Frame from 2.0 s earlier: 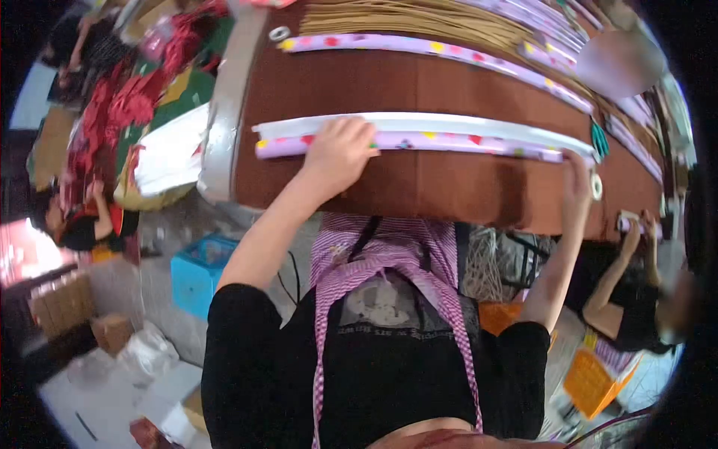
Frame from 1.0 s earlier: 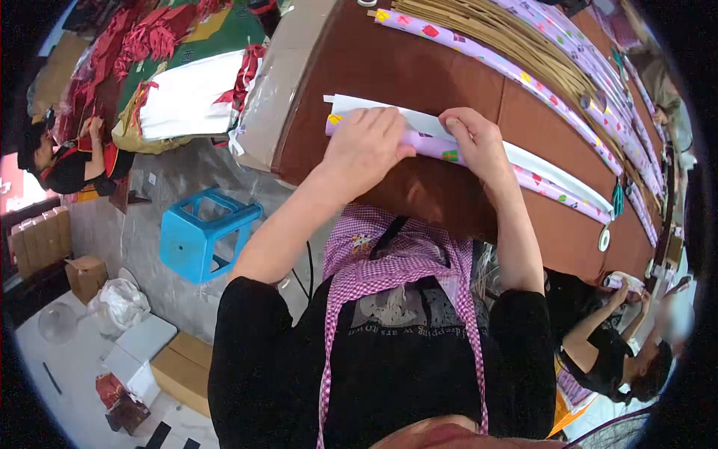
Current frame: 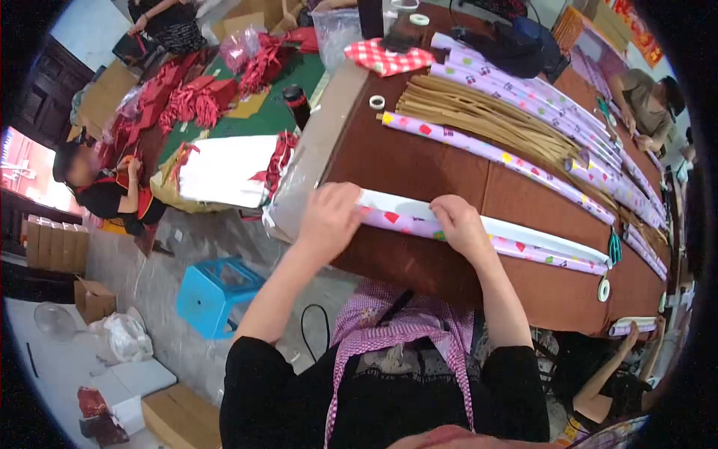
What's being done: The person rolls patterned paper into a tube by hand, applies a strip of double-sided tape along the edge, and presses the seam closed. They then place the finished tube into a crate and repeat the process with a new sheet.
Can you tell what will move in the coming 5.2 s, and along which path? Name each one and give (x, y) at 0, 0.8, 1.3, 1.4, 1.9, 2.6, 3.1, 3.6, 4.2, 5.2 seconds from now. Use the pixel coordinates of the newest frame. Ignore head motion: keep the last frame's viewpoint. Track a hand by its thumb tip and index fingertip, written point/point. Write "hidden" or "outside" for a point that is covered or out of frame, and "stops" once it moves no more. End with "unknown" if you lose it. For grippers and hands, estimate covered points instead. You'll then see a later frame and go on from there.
lilac patterned paper roll: (471, 233) (495, 239) (508, 244) (511, 243) (520, 245) (479, 237) (455, 231) stops
left hand: (359, 214)/(358, 192) (384, 228)/(390, 203) (385, 228)/(393, 205) (382, 228)/(391, 205) (379, 225)/(390, 202) (387, 232)/(390, 205) (377, 226)/(373, 204) (338, 188)/(344, 182) stops
right hand: (437, 206)/(436, 203) (438, 224)/(439, 221) (517, 239)/(516, 235) (533, 243)/(533, 239) (589, 252)/(587, 249) (473, 204)/(464, 196) (383, 187)/(374, 189) (381, 190)/(370, 188) (380, 190)/(370, 183) (376, 195)/(365, 190)

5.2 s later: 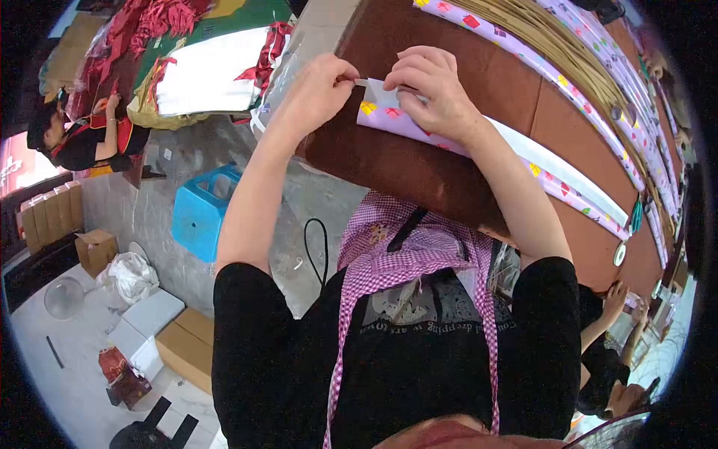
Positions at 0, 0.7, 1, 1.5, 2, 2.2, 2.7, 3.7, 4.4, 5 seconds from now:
lilac patterned paper roll: (514, 158) (516, 161) (525, 168) (517, 163) (512, 157) stops
left hand: (347, 80)/(353, 75) (373, 127)/(373, 111) (373, 127)/(372, 112) (342, 84)/(344, 72) (348, 88)/(356, 83) (348, 87)/(358, 84) (354, 88)/(361, 84) (348, 81)/(355, 76) (355, 75)/(360, 67) (362, 80)/(365, 78)
right hand: (408, 92)/(394, 85) (404, 94)/(399, 89) (381, 83)/(378, 80) (380, 82)/(380, 81) (378, 92)/(375, 83) (371, 95)/(374, 85) (375, 86)/(378, 82) (391, 76)/(395, 74) stops

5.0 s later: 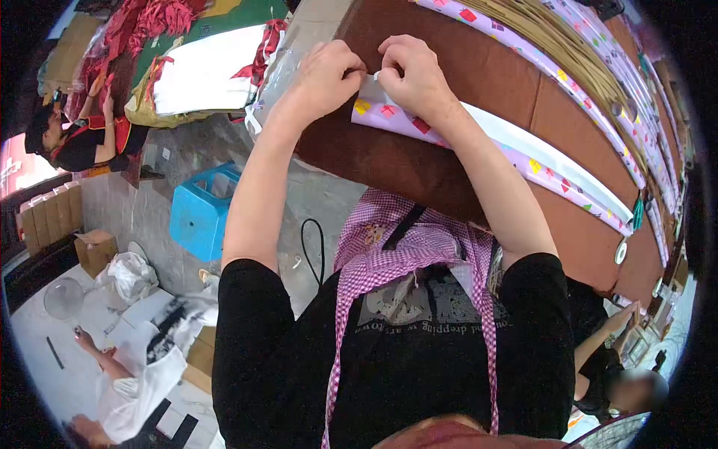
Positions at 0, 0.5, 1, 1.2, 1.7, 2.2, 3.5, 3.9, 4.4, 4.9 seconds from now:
lilac patterned paper roll: (507, 150) (508, 150) (510, 151) (515, 156) (533, 166) (529, 161) (518, 155) (522, 157) (561, 188) (564, 209)
white tape backing strip: hidden hidden hidden hidden (507, 129) (599, 224) (644, 328) (539, 362) hidden hidden
left hand: (357, 75)/(360, 73) (354, 68)/(350, 67) (355, 70)/(355, 66) (373, 106)/(371, 85) (385, 129)/(395, 109) (384, 129)/(398, 110) (339, 121)/(349, 100) (344, 122)/(355, 103) (340, 120)/(349, 100) (477, 174)/(488, 156)
right hand: (388, 68)/(390, 68) (387, 67)/(390, 67) (390, 66)/(392, 64) (388, 67)/(392, 66) (458, 67)/(458, 60) (634, 326)/(636, 320) (648, 356)/(653, 352) (532, 371)/(532, 367) (598, 234)/(609, 224) (577, 240)/(589, 234)

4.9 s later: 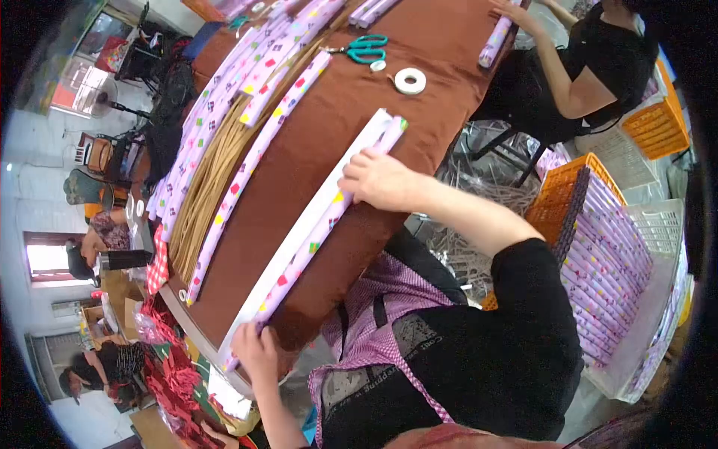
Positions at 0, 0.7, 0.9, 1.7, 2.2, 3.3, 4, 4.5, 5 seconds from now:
lilac patterned paper roll: (311, 238) (332, 215) (334, 212) (332, 213) (322, 221) (263, 287) (256, 287) (273, 271) (271, 271)
left hand: (264, 331)/(253, 323) (348, 211)/(344, 200) (350, 211)/(346, 200) (352, 212)/(347, 200) (351, 211)/(345, 201) (258, 315)/(250, 306) stops
right hand: (357, 202)/(347, 187) (405, 92)/(400, 90) (405, 106)/(400, 105) (395, 113)/(397, 109) (387, 156)/(376, 146) (330, 149)/(307, 139) (196, 231)/(196, 228) (92, 305)/(97, 306) unknown

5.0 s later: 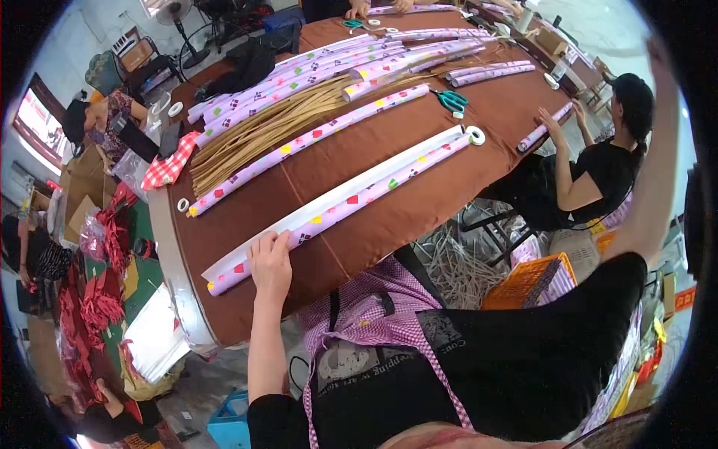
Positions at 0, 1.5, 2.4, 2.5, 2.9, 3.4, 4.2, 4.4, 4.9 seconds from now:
lilac patterned paper roll: (328, 211) (329, 212) (335, 213) (334, 217) (324, 231) (314, 237) (317, 243) stops
long brown cardboard strip: hidden (278, 234) (247, 251) (244, 253) (231, 260) (233, 248) (256, 293) (252, 291) (243, 251)
left hand: (286, 246)/(286, 233) (280, 252)/(278, 239) (269, 262)/(265, 251) (268, 265)/(264, 254) (266, 272)/(260, 265) (239, 286)/(231, 282) (247, 295)/(238, 286) stops

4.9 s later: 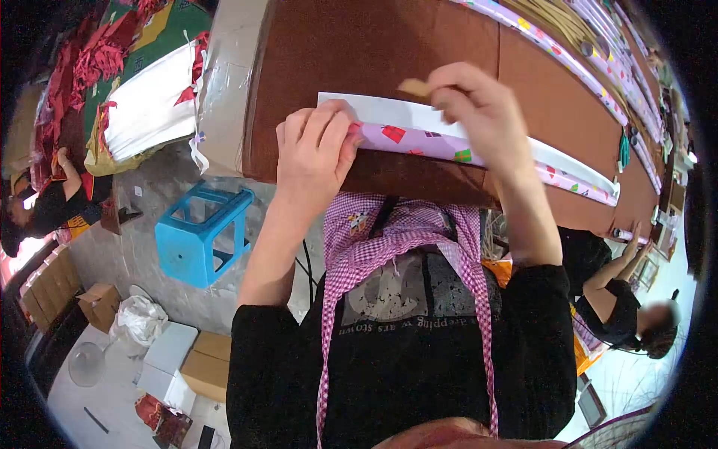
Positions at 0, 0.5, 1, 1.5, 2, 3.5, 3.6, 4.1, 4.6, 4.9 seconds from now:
lilac patterned paper roll: (480, 153) (484, 151) (491, 153) (491, 153) (491, 153) (532, 166) (532, 167) (521, 165) (501, 155) (493, 150)
long brown cardboard strip: (415, 88) (362, 107) (357, 120) (358, 138) (379, 118) (533, 202) (531, 202) (547, 222) (502, 221) (482, 229)
left hand: (353, 137)/(348, 117) (352, 134)/(343, 113) (342, 132)/(338, 121) (336, 150)/(336, 147) (320, 126)/(309, 106) (370, 144)/(374, 132) (369, 144)/(375, 132) (363, 144)/(373, 132) (369, 149)/(373, 135) (367, 151)/(369, 135)
right hand: (437, 97)/(425, 88) (381, 104)/(376, 96) (382, 115)/(375, 112) (389, 130)/(384, 129) (390, 122)/(381, 115) (571, 132)/(567, 119) (570, 131)/(566, 116) (590, 147)/(572, 114) (382, 101)/(368, 86) (375, 110)/(365, 104)

